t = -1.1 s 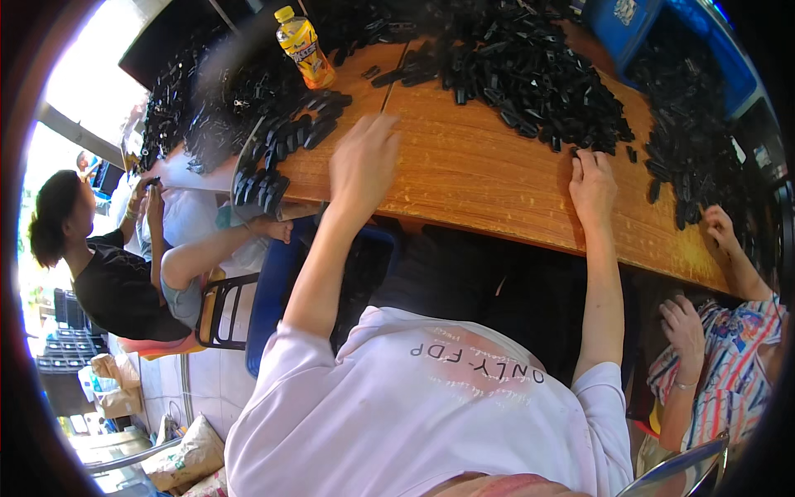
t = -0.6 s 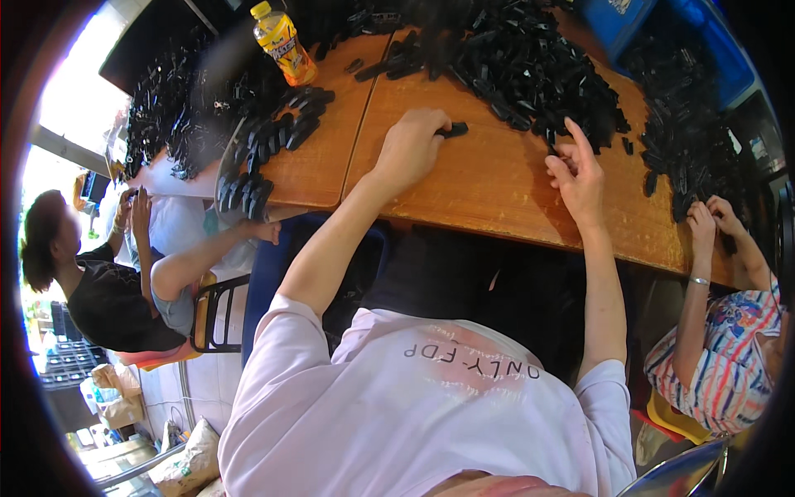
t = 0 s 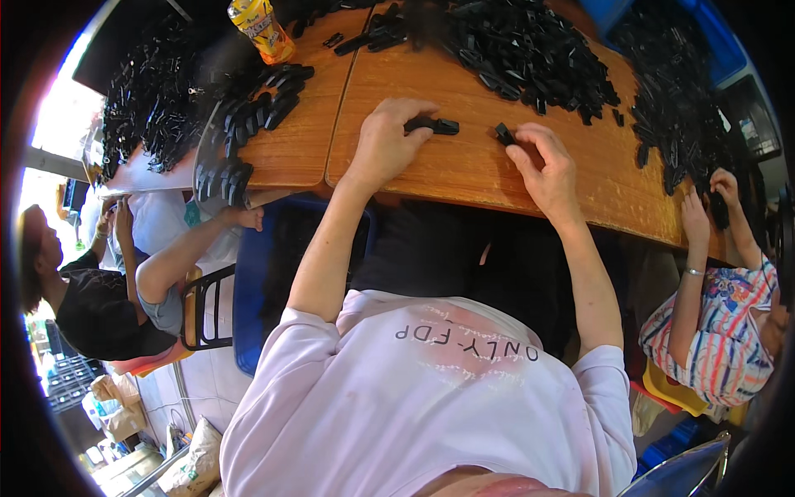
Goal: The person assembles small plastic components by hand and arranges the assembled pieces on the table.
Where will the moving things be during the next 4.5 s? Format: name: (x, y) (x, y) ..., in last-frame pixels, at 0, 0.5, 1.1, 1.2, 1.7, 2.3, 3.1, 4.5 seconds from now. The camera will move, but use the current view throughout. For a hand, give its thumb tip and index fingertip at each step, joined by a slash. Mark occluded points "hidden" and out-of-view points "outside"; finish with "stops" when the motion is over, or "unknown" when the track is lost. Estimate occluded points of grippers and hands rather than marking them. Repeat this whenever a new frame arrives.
long black plastic shell: (432, 125) (432, 134) (412, 99) (368, 93) stops
small black plastic cap: (504, 134) (469, 140) (407, 100) (391, 92) stops
long black plastic shell: hidden hidden hidden hidden (480, 115) (457, 131) hidden (365, 103)
small black plastic cap: hidden hidden hidden hidden (533, 127) (494, 141) hidden hidden
small black plastic cap: hidden hidden hidden hidden hidden hidden (536, 94) (526, 113)
left hand: (429, 130)/(435, 107) (436, 142)/(446, 122) (404, 109)/(424, 90) (460, 98)/(481, 83) (462, 115)/(481, 108) (459, 137)/(470, 115) (419, 87)/(438, 66) (448, 112)/(456, 93)
right hand: (510, 146)/(518, 134) (474, 147)/(478, 136) (534, 107)/(543, 96) (538, 106)/(545, 93) (542, 127)/(542, 122) (494, 146)/(500, 136) (527, 109)/(530, 97) (520, 122)/(524, 112)

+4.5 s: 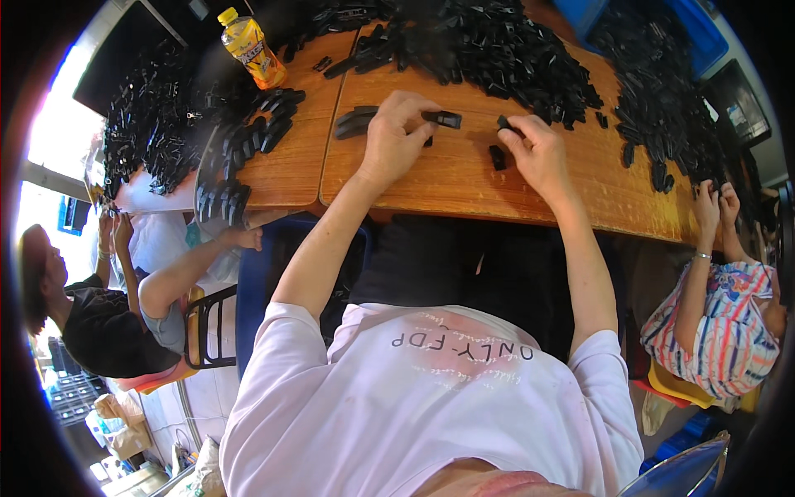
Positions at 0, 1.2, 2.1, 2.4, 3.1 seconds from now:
long black plastic shell: (440, 118) (354, 130) hidden hidden hidden
small black plastic cap: (506, 124) (375, 126) hidden hidden hidden
long black plastic shell: (427, 140) (428, 158) hidden hidden hidden
small black plastic cap: (497, 158) (446, 165) (466, 141) (451, 146) (469, 153)
left hand: (431, 129)/(437, 111) (417, 165)/(428, 145) (342, 61)/(337, 45) (363, 110)/(369, 102) (400, 155)/(400, 126)
right hand: (501, 134)/(504, 124) (437, 163)/(440, 154) (467, 143)/(459, 129) (447, 143)/(450, 133) (463, 156)/(465, 142)

